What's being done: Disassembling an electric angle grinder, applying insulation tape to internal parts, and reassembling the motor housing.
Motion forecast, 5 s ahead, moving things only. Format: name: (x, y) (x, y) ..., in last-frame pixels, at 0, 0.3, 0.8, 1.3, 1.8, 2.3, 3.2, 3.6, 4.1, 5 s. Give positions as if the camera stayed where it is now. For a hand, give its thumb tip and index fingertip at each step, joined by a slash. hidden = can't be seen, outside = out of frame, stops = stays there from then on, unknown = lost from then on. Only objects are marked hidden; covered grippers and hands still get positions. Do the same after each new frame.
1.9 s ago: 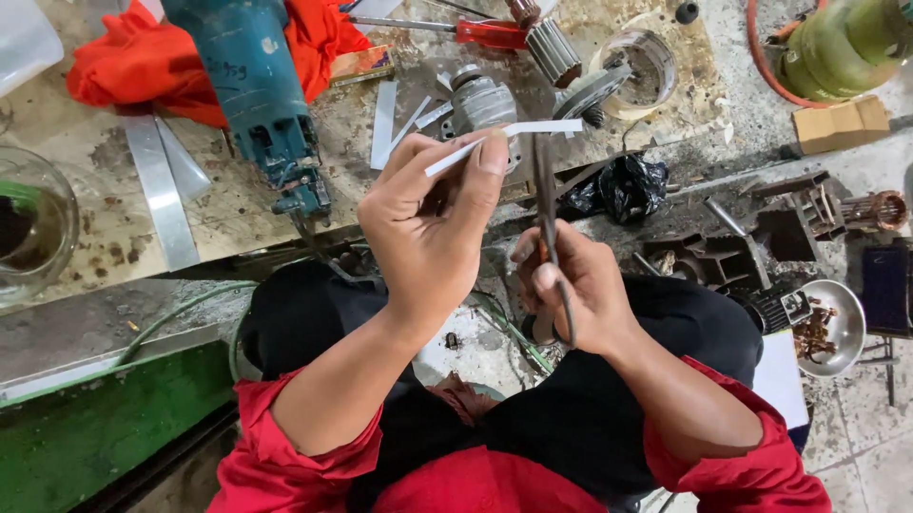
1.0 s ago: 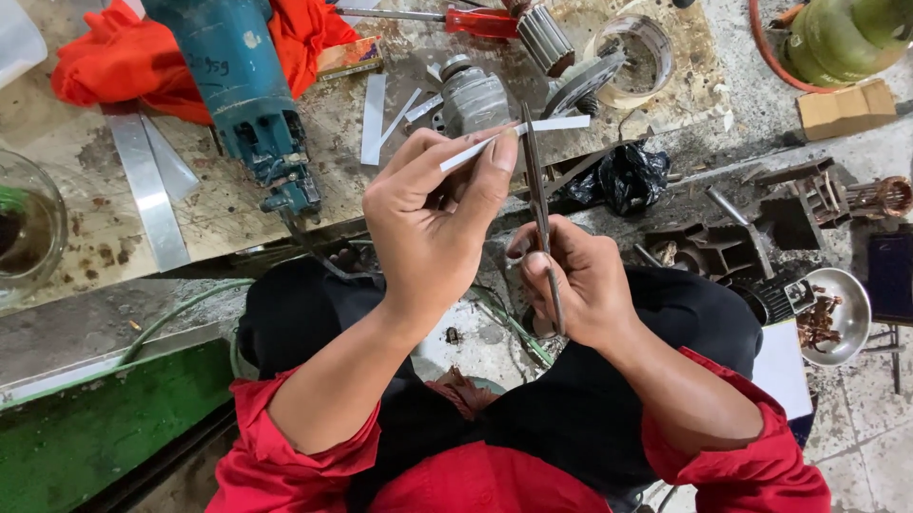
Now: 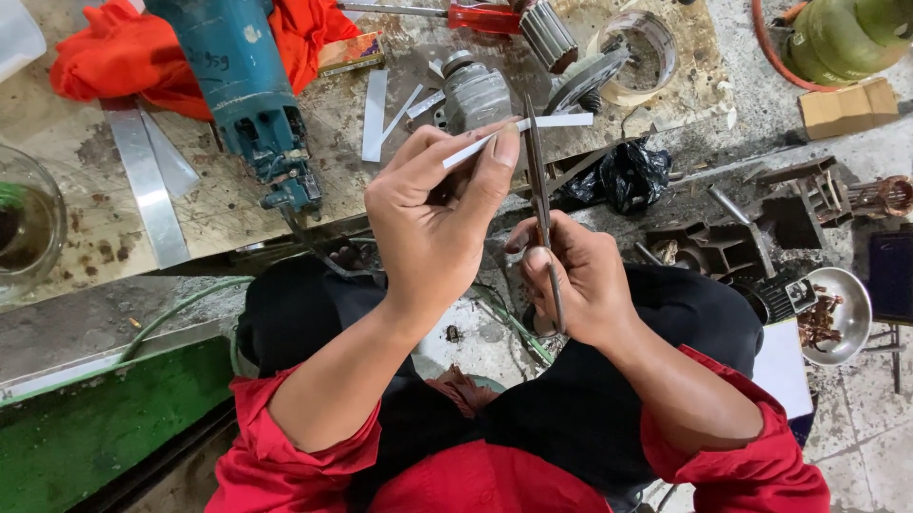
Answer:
orange-handled metal scissors: (541, 208) (540, 208) (773, 34) (691, 40) (714, 63) stops
narrow white insulation strip: (484, 143) (481, 142) (479, 139) (504, 132) (559, 147) (549, 173) (527, 165) hidden hidden (623, 191)
short white strip offcut: (566, 120) (563, 116) (536, 88) stops
black rubber bearing ring: hidden hidden hidden hidden hidden (519, 186) hidden hidden (543, 184) (567, 188)
left hand: (508, 152)/(508, 124) (506, 149)/(506, 121) (511, 151)/(513, 138) (521, 154)/(542, 133) (539, 163)/(578, 143) (516, 162)/(551, 110) (516, 154)/(515, 64) (539, 163)/(537, 73) (512, 177)/(552, 87) (561, 218)/(557, 182)
right hand: (531, 248)/(514, 252) (530, 246)/(516, 251) (736, 67)/(757, 81) (700, 34)/(709, 20) (584, 145)/(598, 141) (576, 164)/(570, 165) (540, 169)/(542, 157) (534, 198)/(552, 166) (527, 199)/(555, 161) (641, 167)/(665, 177)

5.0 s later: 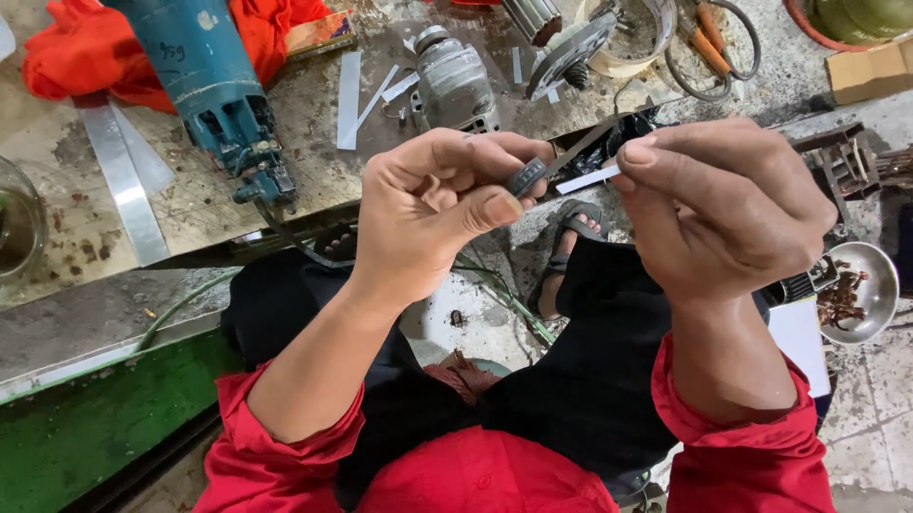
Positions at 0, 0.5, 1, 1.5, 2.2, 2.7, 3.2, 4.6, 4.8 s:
narrow white insulation strip: (591, 178) (604, 145) (585, 151) (583, 149) (570, 176) (551, 174) (541, 160) (558, 153) (564, 167)
black rubber bearing ring: (525, 178) (518, 174) (507, 169) (495, 165) (506, 164) (529, 177) (525, 163) (549, 159) (553, 170)
left hand: (518, 211)/(515, 172) (518, 218)/(501, 139) (503, 212)/(501, 139) (473, 191)/(502, 143) (482, 176)/(521, 143) (506, 184)/(531, 160) (501, 174)/(518, 154) (528, 179)/(530, 163) (537, 192)/(537, 170)
right hand: (610, 151)/(633, 162) (622, 139)/(650, 135) (607, 149)/(629, 142) (605, 153)/(628, 143) (600, 157)/(617, 163) (577, 162)/(596, 165) (567, 162)/(580, 161) (554, 203)/(563, 169) (557, 187)/(582, 166)

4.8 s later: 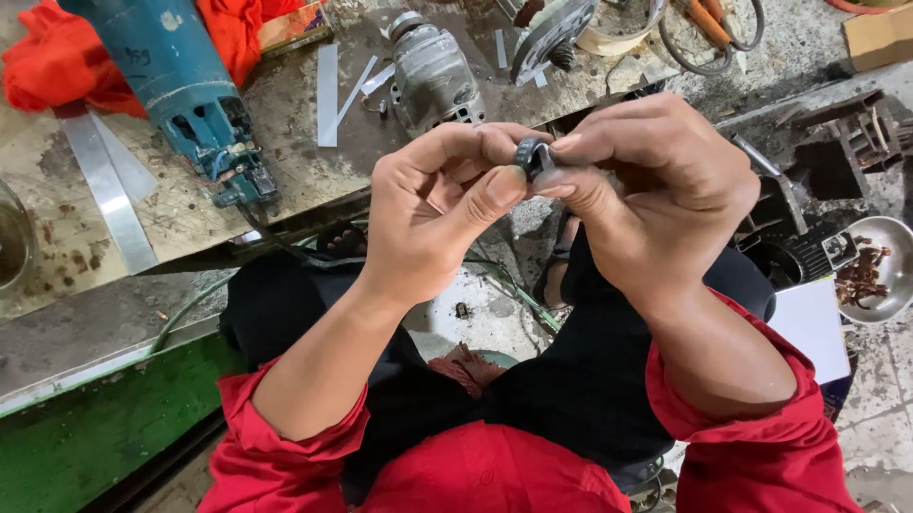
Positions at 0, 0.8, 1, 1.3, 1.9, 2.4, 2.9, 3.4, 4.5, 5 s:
black rubber bearing ring: (532, 158) (525, 154) (518, 155) (511, 167) (525, 151) (536, 176) (511, 171) (485, 146) (343, 107) (372, 111)
motor armature with fan and end plate: (528, 11) (528, 11) (528, 11) (528, 11) (528, 11) (528, 11) (528, 11) (528, 11) (509, 132) (499, 151)
left hand: (516, 183)/(516, 159) (499, 171)/(513, 151) (495, 173)/(511, 150) (479, 163)/(503, 157) (528, 168)/(529, 176) (530, 160)/(525, 181) (501, 142)/(513, 176) (478, 162)/(477, 129) (310, 118)/(334, 87) (337, 117)/(369, 104)
right hand: (537, 177)/(564, 153) (519, 167)/(542, 163) (512, 174)/(527, 163) (573, 184)/(564, 113) (540, 161)/(529, 146) (551, 162)/(522, 156) (523, 170)/(513, 141) (511, 148)/(504, 129) (581, 226)/(650, 62) (561, 235)/(629, 105)

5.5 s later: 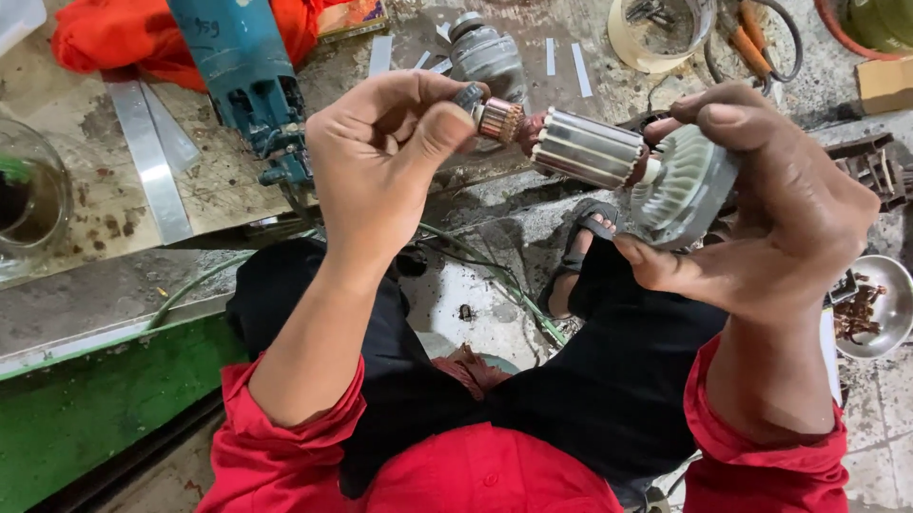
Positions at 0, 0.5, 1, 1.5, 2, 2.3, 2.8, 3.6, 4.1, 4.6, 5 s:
black rubber bearing ring: (469, 103) (443, 90) (449, 93) (442, 83) (474, 127) (512, 173) (540, 199) (550, 181) (550, 190) (570, 237) (558, 212)
motor armature with fan and end plate: (589, 150) (564, 148) (576, 147) (573, 147) (556, 199) (548, 226) (550, 244) (562, 227) (565, 238) (577, 249) (553, 247)
left hand: (469, 122)/(463, 99) (458, 115)/(432, 89) (466, 124)/(443, 85) (444, 121)/(432, 79) (477, 156)/(461, 133) (510, 199)/(497, 181) (531, 217)/(519, 197) (555, 190)/(546, 168) (566, 210)/(556, 184) (572, 286)/(555, 197) (558, 216)/(568, 185)
right hand: (623, 248)/(708, 120) (584, 240)/(678, 121) (663, 220)/(652, 102) (629, 235)/(657, 112) (576, 256)/(567, 167) (546, 260)/(544, 192) (533, 273)/(543, 181) (539, 242)/(573, 162) (540, 258)/(563, 174) (562, 270)/(564, 196) (538, 266)/(555, 220)

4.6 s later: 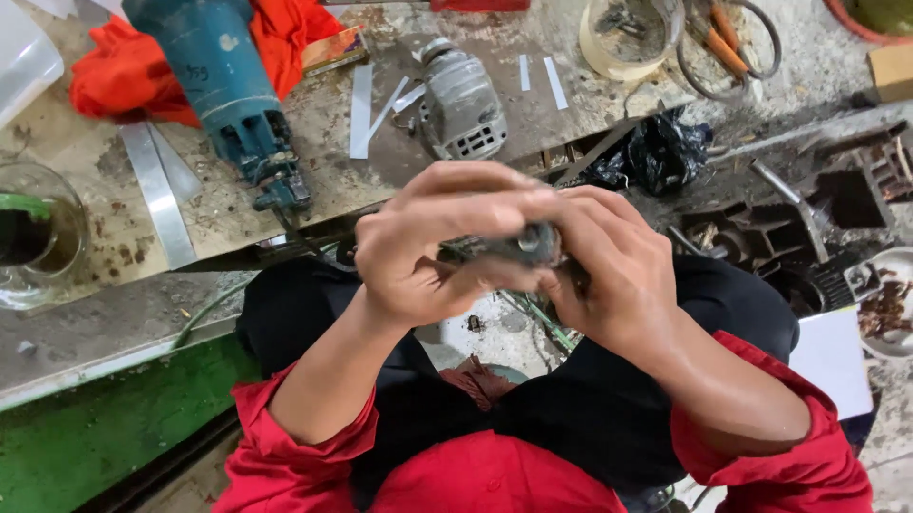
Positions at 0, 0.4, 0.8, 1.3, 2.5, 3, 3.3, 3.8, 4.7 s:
black rubber bearing ring: (535, 242) (527, 219) (493, 184) (506, 173) (424, 130) (426, 101) (474, 111) (596, 147) hidden
motor armature with fan and end plate: (549, 254) (530, 253) (512, 282) (529, 278) (535, 169) (546, 161) (611, 170) (757, 186) (565, 353)
teal angle grinder motor housing: (221, 74) (221, 74) (221, 74) (221, 74) (221, 74) (221, 74) (238, 62) (316, 222) (542, 325)
left hand: (534, 289)/(504, 205) (523, 222)/(525, 193) (463, 173)/(521, 159) (489, 183)/(507, 158) (411, 164)/(432, 109) (364, 81)/(368, 65) (288, 32)/outside (422, 233)/(238, 148) (572, 372)/(561, 265)
right hand: (534, 274)/(536, 203) (514, 271)/(533, 226) (530, 280)/(469, 220) (546, 267)/(477, 207) (583, 258)/(591, 130) (601, 261)/(631, 127) (659, 279)/(707, 123) (836, 290)/outside (602, 420)/(553, 327)

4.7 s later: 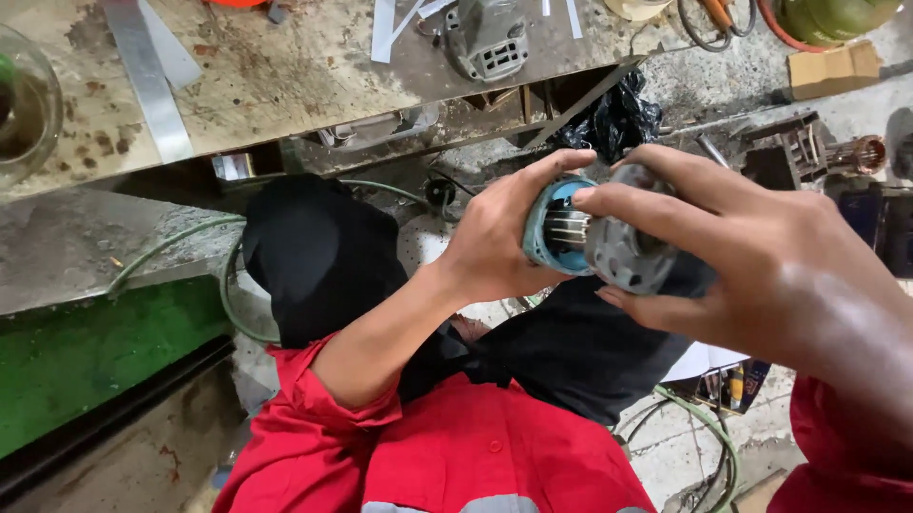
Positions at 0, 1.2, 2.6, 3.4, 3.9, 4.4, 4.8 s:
motor armature with fan and end plate: (592, 231) (535, 150) (517, 120) (529, 130) (543, 119) (534, 126) (534, 122)
teal angle grinder motor housing: (553, 228) (511, 194) (504, 181) (514, 191) stops
left hand: (583, 263)/(585, 160) (554, 221)/(506, 80) (534, 153)/(521, 107) (550, 164)/(531, 116) (555, 172)/(533, 111) (552, 167)/(533, 112) (551, 167)/(537, 119)
right hand: (617, 292)/(588, 202) (541, 210)/(528, 90) (555, 126)/(533, 75) (542, 146)/(519, 89) (558, 132)/(540, 77) (554, 138)/(557, 80) (556, 131)/(556, 82)

